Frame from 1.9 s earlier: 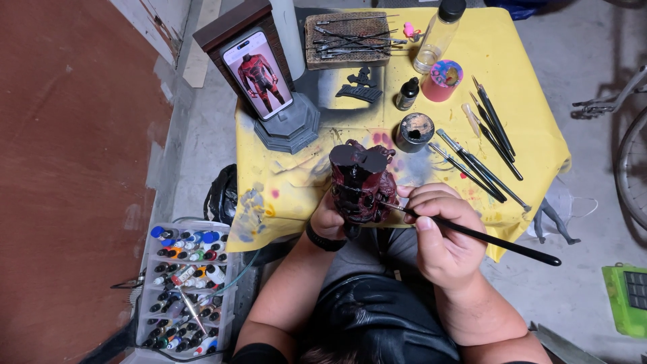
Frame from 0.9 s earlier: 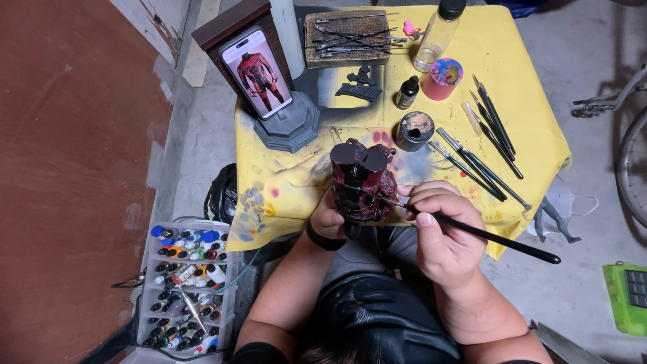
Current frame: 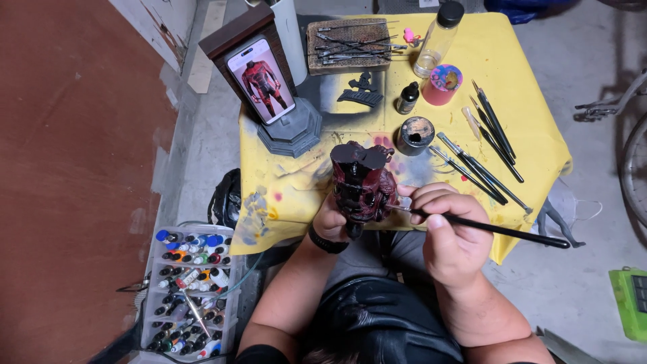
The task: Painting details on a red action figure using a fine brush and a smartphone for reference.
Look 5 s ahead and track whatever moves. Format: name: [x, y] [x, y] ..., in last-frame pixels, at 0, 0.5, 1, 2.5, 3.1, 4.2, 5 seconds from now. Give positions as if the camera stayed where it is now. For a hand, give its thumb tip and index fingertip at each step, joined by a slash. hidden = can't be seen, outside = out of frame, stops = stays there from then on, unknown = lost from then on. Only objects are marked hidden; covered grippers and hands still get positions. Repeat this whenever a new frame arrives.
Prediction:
dark red action figure: [363, 185] [360, 174] [365, 170] [381, 178] [380, 162] [362, 128] [359, 145]
long black fine paintbrush: [478, 225] [433, 204] [435, 190] [432, 187] [456, 141] [476, 150] [461, 151]
left hand: [352, 221]/[360, 176] [355, 202]/[359, 159] [364, 200]/[359, 157] [379, 174]/[389, 158] [369, 166]/[366, 153] [356, 139]/[351, 136] [351, 147]/[346, 143]
right hand: [431, 214]/[426, 210] [398, 182]/[410, 168] [395, 175]/[412, 160] [409, 173]/[410, 167] [415, 155]/[428, 134] [447, 143]/[446, 143] [418, 155]/[419, 152]

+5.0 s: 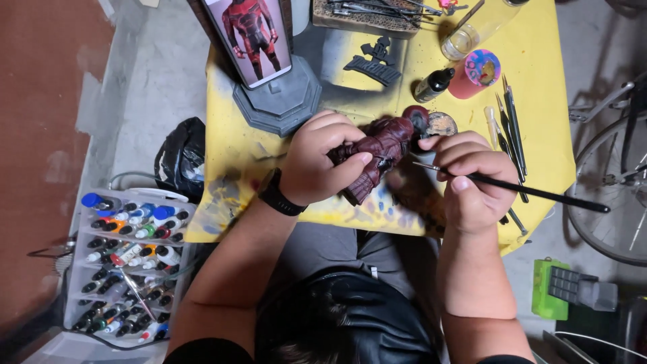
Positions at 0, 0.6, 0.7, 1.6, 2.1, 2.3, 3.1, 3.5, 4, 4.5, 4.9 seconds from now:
dark red action figure: [379, 150] [363, 159] stops
long black fine paintbrush: [511, 186] [474, 182] [466, 187] [442, 190] [440, 190] [440, 190] [441, 191] [441, 190] [449, 190] [448, 189] [444, 190]
left hand: [369, 150]/[363, 143] [357, 153]/[351, 150] stops
right hand: [453, 178]/[452, 171] [419, 177]/[420, 172] [413, 179]/[415, 175] [396, 179]/[396, 175] stops

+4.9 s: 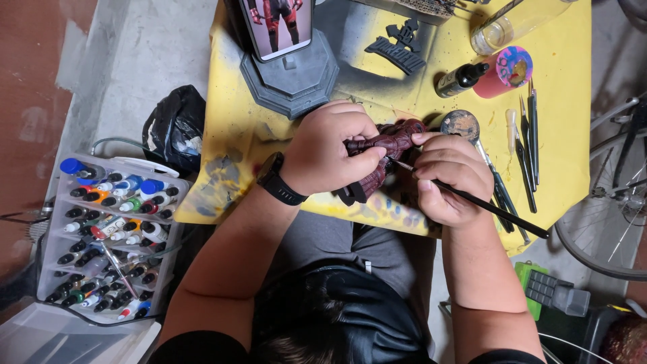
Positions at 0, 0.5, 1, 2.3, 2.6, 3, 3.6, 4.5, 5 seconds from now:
dark red action figure: [382, 156] [381, 156] [382, 156] [375, 166] [378, 162] [372, 168] stops
long black fine paintbrush: [468, 196] [476, 194] [475, 196] [527, 167] [521, 216] [466, 228] [448, 226] [451, 225] [458, 227]
left hand: [378, 145]/[370, 146] [379, 144]/[369, 146] [378, 147]/[370, 147] [369, 149]/[365, 148] [378, 148]/[372, 145] [377, 160]/[370, 152] stops
right hand: [419, 179]/[417, 174] [425, 179]/[422, 173] [424, 178]/[421, 173] [488, 151]/[485, 151] [475, 200]/[470, 191] [421, 205]/[418, 200] [408, 203]/[406, 197] [409, 203]/[409, 197] [415, 205]/[412, 200]

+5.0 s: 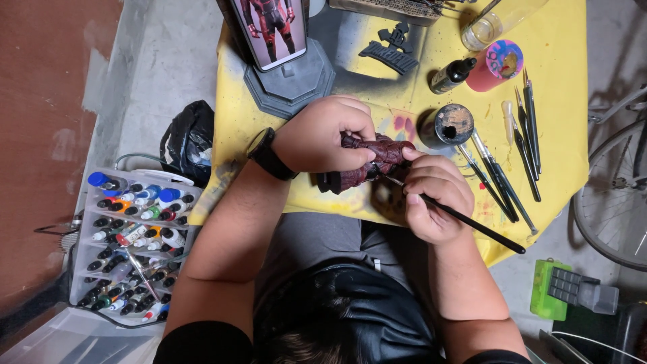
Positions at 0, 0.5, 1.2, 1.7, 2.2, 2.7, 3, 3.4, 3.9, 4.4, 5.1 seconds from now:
long black fine paintbrush: [451, 212] [443, 210] [452, 211] [462, 210] [468, 212] [468, 211] [468, 211] [488, 204] [476, 206] [491, 185] [488, 180]
left hand: [371, 154]/[361, 148] [370, 154]/[361, 146] [371, 152]/[362, 148] [370, 149]/[361, 145] [366, 145]/[362, 147] [367, 143]/[362, 148] [366, 143]/[362, 148] [367, 143]/[364, 150] [367, 142]/[363, 150] [362, 139]/[362, 150] [362, 138]/[363, 147]
right hand: [408, 194]/[406, 190] [402, 190]/[401, 184] [408, 193]/[407, 190] [415, 194]/[413, 189] [420, 193]/[420, 189] [419, 192]/[418, 188] [419, 191]/[418, 187] [433, 186]/[430, 182] [420, 185]/[421, 183] [436, 171]/[435, 171] [431, 169]/[432, 170]

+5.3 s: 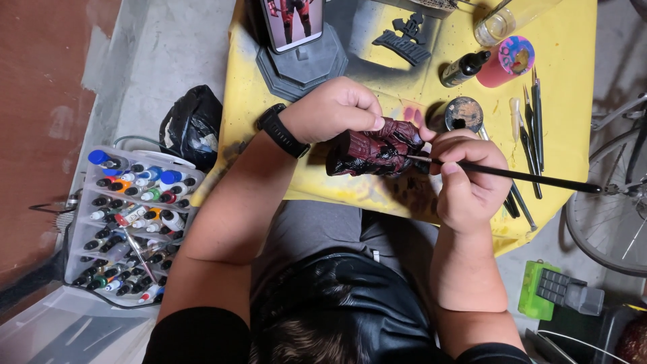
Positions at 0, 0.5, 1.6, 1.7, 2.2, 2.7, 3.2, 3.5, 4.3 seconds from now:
dark red action figure: [377, 148] [377, 149] [376, 149] [376, 149] [375, 149] [375, 148] [376, 149] [388, 147] [415, 142]
long black fine paintbrush: [500, 172] [495, 173] [496, 173] [496, 173] [495, 174] [494, 175] [501, 174] [525, 179] [571, 218]
left hand: [378, 124]/[376, 133] [378, 125]/[376, 134] [377, 125]/[375, 135] [377, 125]/[375, 136] [376, 125]/[374, 135] [376, 127]/[374, 137] [377, 126]/[377, 135] [384, 128]/[386, 130] [397, 138]/[401, 128]
right hand: [442, 160]/[442, 161] [438, 160]/[438, 162] [438, 160]/[439, 162] [439, 160]/[440, 162] [438, 159]/[438, 162] [437, 159]/[437, 163] [442, 162]/[442, 162] [471, 170]/[468, 167] [514, 194]/[508, 185]

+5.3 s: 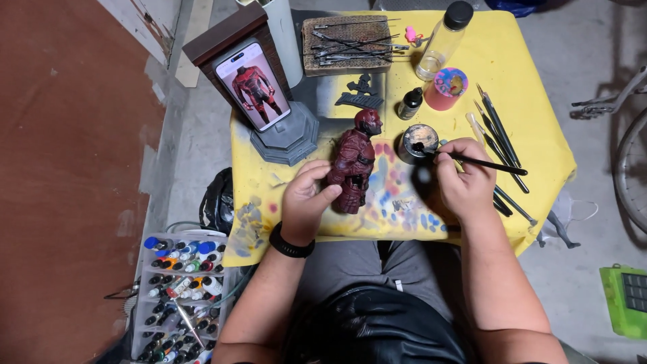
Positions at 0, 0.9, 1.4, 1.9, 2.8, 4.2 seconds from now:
dark red action figure: [354, 162] [336, 160] [342, 165] [344, 170] stops
long black fine paintbrush: [473, 161] [422, 225] [426, 214] [432, 221] [426, 221] [424, 223]
left hand: [343, 184]/[334, 168] [356, 184]/[338, 186] [361, 189]/[343, 198] [363, 192]/[346, 203] stops
right hand: [446, 152]/[443, 153] [392, 201]/[398, 199] [398, 195]/[403, 194] [401, 200]/[405, 199] [393, 196]/[396, 195] [391, 198]/[394, 196]

